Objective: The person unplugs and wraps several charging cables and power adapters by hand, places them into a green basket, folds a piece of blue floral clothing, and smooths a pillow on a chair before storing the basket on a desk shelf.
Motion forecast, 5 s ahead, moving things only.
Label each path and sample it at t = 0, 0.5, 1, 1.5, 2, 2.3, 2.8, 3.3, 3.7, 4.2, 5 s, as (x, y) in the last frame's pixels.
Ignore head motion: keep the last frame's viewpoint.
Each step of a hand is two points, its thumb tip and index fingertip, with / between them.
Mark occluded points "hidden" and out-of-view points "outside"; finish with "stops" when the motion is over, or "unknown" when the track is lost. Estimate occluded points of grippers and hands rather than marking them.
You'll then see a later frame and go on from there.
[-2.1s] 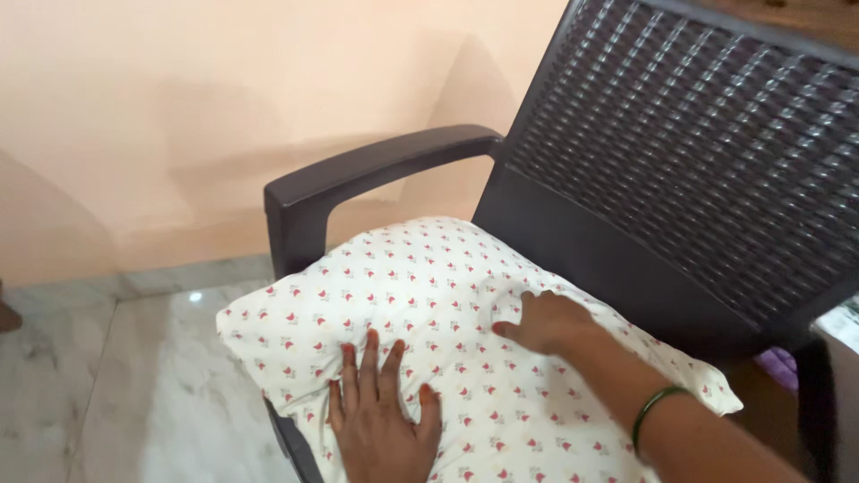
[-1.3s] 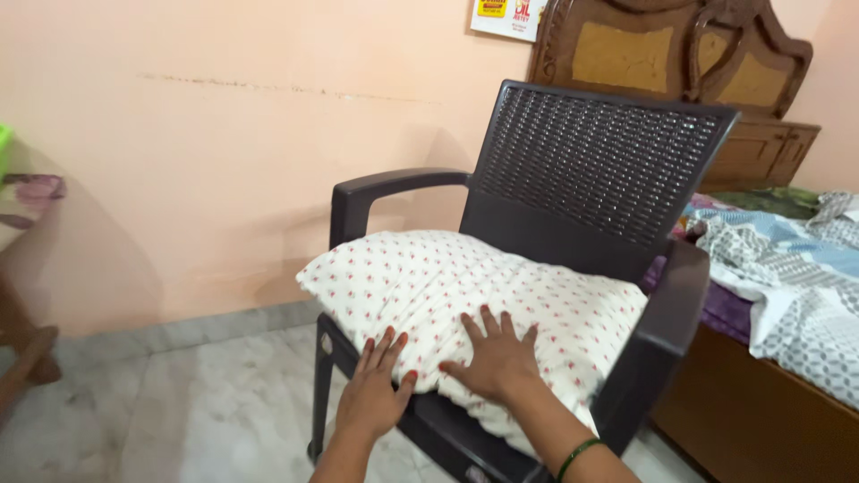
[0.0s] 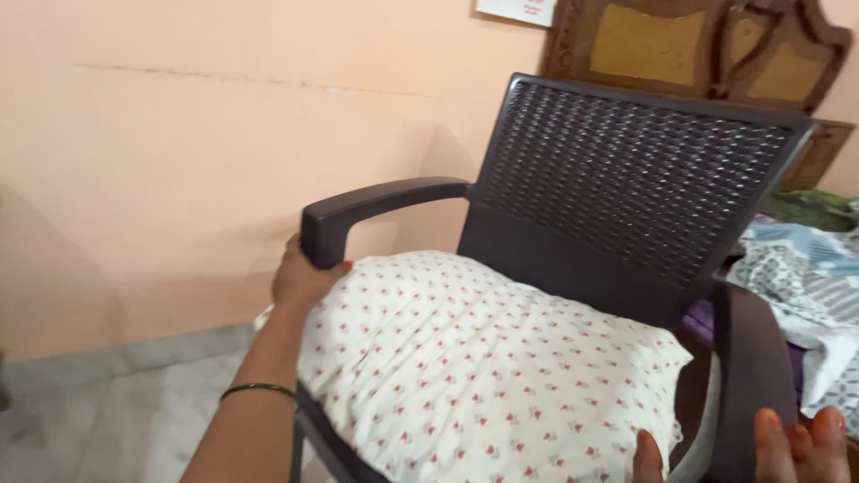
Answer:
dark plastic armchair: (570, 262) (519, 236) (393, 221) (359, 217) stops
white pillow with red print: (483, 369) (483, 369) (483, 369) (354, 339) (366, 325) (374, 315) (375, 316) (383, 311) (386, 312) (370, 319) (372, 330)
left hand: (351, 268)/(299, 235) (346, 302)/(316, 292) (199, 354)/(138, 348) (258, 306)/(183, 306) (249, 286)/(215, 320) (250, 277)/(199, 311) (253, 265)/(217, 294) (240, 259)/(215, 260) (301, 227)/(281, 221) (301, 276)/(271, 263) (310, 350)/(258, 311)
right hand: (794, 431)/(777, 415) (688, 335)/(734, 316) (539, 310)/(576, 266) (418, 273)/(455, 263) (442, 256)/(459, 279) (445, 252)/(449, 274) (460, 241)/(477, 257) (476, 213)/(486, 229) (444, 212)/(452, 191) (414, 258)/(423, 238) (467, 349)/(460, 291)

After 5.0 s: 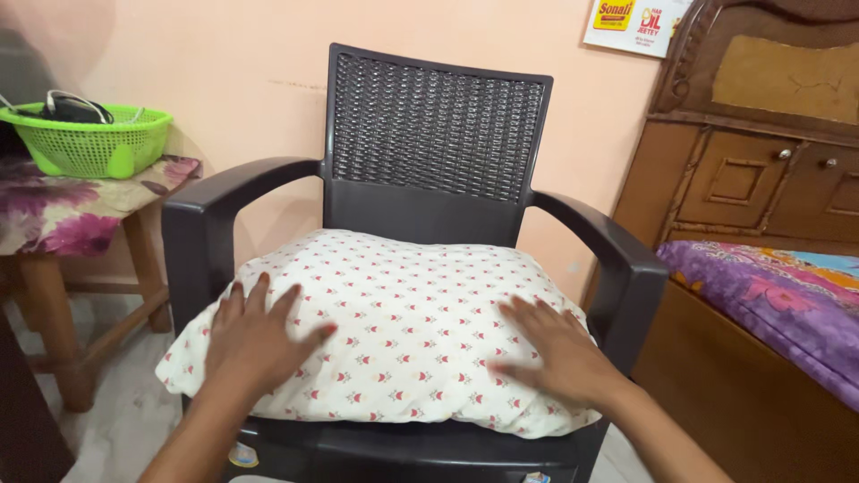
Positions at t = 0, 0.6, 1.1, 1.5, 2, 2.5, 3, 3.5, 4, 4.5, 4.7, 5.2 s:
dark plastic armchair: (423, 221) (423, 221) (423, 221) (423, 221) (423, 221) (423, 221) (423, 221) (423, 221) (423, 221) (423, 221) (419, 225) (391, 212)
left hand: (331, 331)/(296, 286) (301, 370)/(285, 300) (269, 399)/(231, 330) (325, 370)/(323, 323) (329, 370)/(318, 334) (343, 343)/(328, 307) (341, 338)/(327, 306) (342, 365)/(334, 317) (328, 384)/(324, 332) (227, 345)/(137, 299) (243, 320)/(179, 312) (221, 317)/(184, 334)
right hand: (501, 368)/(506, 303) (563, 391)/(513, 325) (533, 347)/(531, 309) (455, 346)/(470, 298) (452, 357)/(467, 323) (465, 338)/(476, 314) (461, 326)/(471, 306) (470, 312)/(480, 291) (469, 317)/(488, 293) (527, 396)/(575, 354) (521, 395)/(601, 355) (519, 365)/(624, 337)

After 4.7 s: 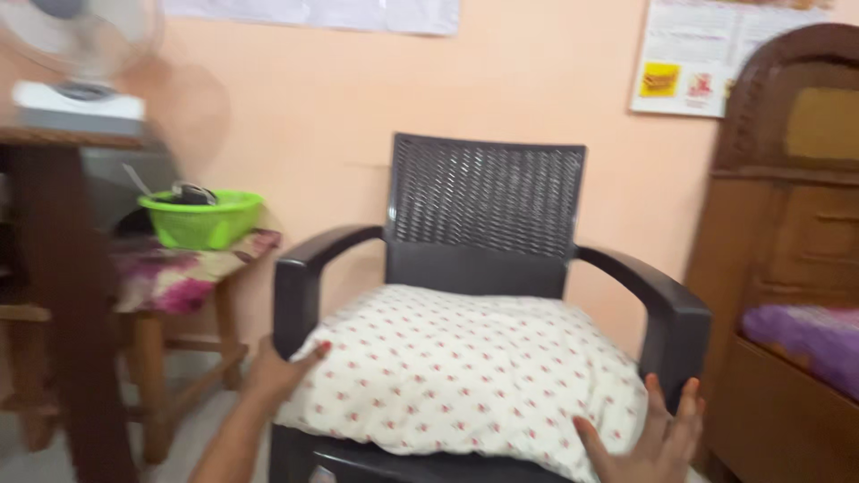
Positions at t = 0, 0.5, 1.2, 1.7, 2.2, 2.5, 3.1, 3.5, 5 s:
dark plastic armchair: (474, 272) (451, 261) (393, 251) (370, 246) (370, 250) (370, 250) (370, 250) (378, 249) (378, 246)
left hand: (328, 346)/(275, 339) (310, 343)/(277, 358) (238, 317)/(193, 334) (231, 309)/(182, 313) (368, 372)/(354, 315) (360, 365)/(358, 314) (355, 363)/(356, 317) (355, 360)/(352, 322) (362, 362)/(352, 323)
right hand: (579, 423)/(655, 382) (575, 396)/(678, 370) (503, 374)/(593, 345) (469, 345)/(532, 315) (405, 377)/(416, 322) (402, 375)/(410, 322) (402, 372)/(410, 321) (457, 329)/(507, 299) (489, 327)/(538, 314)

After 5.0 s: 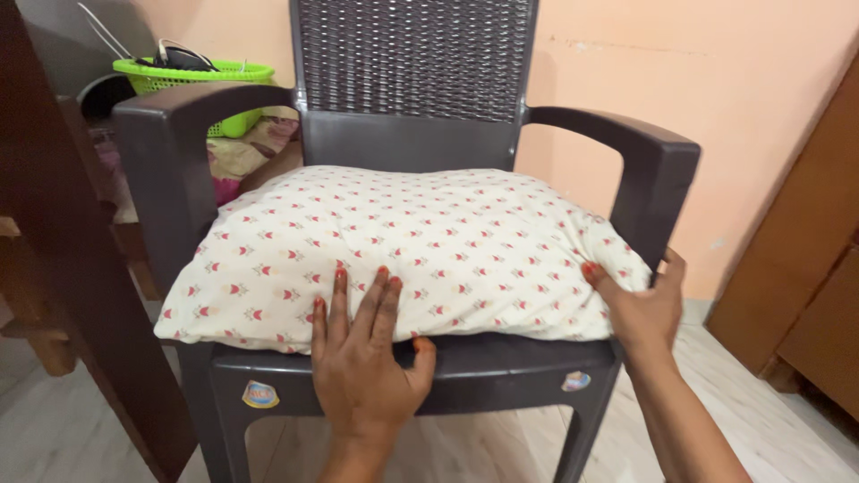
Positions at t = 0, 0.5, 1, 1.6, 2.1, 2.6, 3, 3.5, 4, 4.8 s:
left hand: (412, 333)/(394, 275) (430, 346)/(403, 284) (411, 346)/(395, 287) (398, 343)/(386, 282) (397, 344)/(381, 279) (407, 353)/(380, 285) (415, 345)/(365, 272) (349, 362)/(313, 318) (325, 331)/(314, 313) (331, 233)/(322, 200)
right hand: (587, 269)/(659, 249) (583, 270)/(676, 241) (511, 329)/(538, 278) (505, 324)/(533, 277) (499, 328)/(532, 281) (494, 354)/(514, 287) (485, 332)/(503, 269) (449, 361)/(462, 300) (447, 346)/(458, 305) (430, 218)/(453, 199)

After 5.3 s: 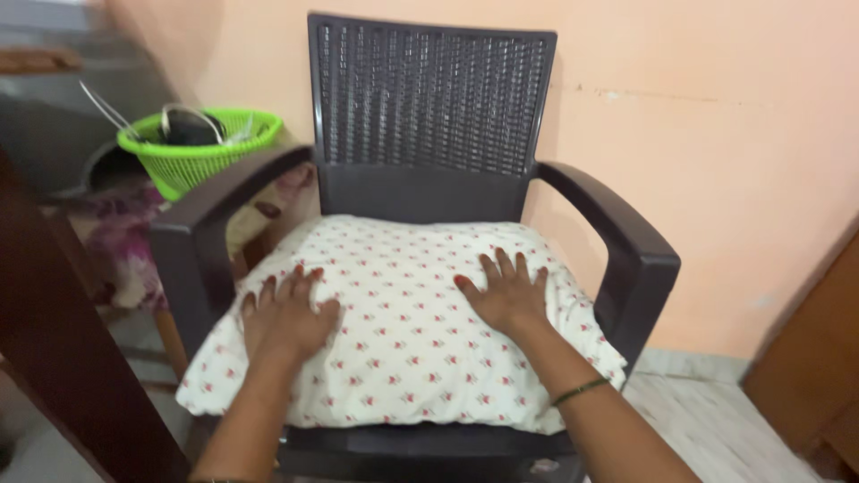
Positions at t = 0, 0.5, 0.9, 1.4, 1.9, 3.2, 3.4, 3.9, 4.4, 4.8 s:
white pillow with red print: (409, 322) (426, 345) (425, 330) (415, 359) stops
green plastic basket: (199, 150) (199, 150) (199, 150) (199, 150) (199, 150) (180, 206) (176, 186) (178, 113) (331, 265) (371, 289)
white charging cable: (181, 113) (181, 113) (181, 113) (181, 113) (181, 113) (181, 113) (181, 113) (181, 113) (181, 113) (331, 255)
left hand: (329, 303)/(313, 269) (343, 275)/(285, 290) (335, 231)/(301, 221) (348, 266)/(327, 237) (341, 284)/(328, 262) (141, 235)/(150, 242) (138, 208)/(144, 214) (121, 130)/(134, 139) (273, 282)/(264, 280) (334, 312)/(224, 262)
right hand: (458, 282)/(485, 257) (521, 268)/(569, 265) (554, 266)/(564, 264) (473, 264)/(494, 243) (477, 284)/(499, 265) (188, 234)/(188, 208) (200, 202)/(186, 191) (226, 144)/(203, 127) (383, 317)/(358, 287) (426, 334)/(413, 260)

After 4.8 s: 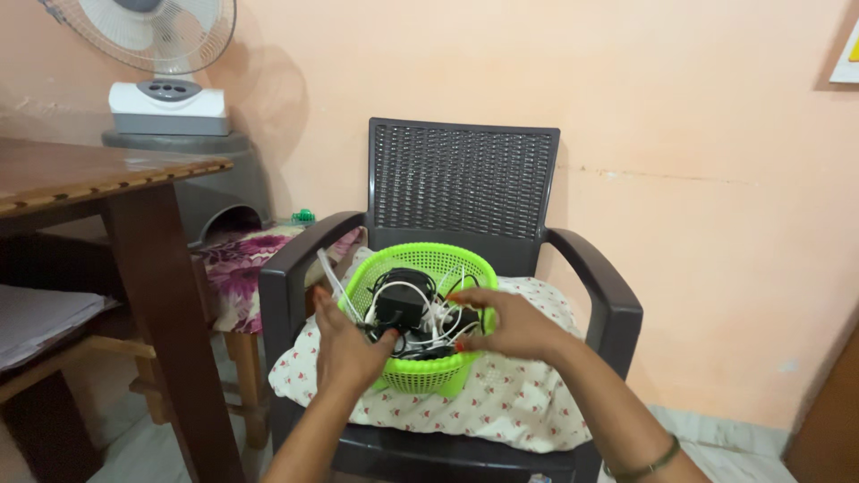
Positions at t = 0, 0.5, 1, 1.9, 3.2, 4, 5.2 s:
green plastic basket: (419, 317) (414, 316) (414, 316) (414, 316) (414, 316) (410, 316) outside
black power adapter: (400, 305) (400, 305) (400, 305) (394, 336) (405, 314) (402, 295) outside
white charging cable: (383, 288) (364, 269) (393, 289) (337, 294) (362, 310) stops
left hand: (391, 332)/(318, 293) (408, 329)/(412, 291) (372, 298)/(357, 282) (335, 308)/(308, 277) (410, 338)/(377, 278) (366, 312)/(328, 287) outside
right hand: (457, 350)/(449, 298) (365, 287)/(366, 262) (409, 274)/(410, 249) (389, 325)/(407, 303) (407, 282)/(405, 259) (405, 325)/(415, 281) outside

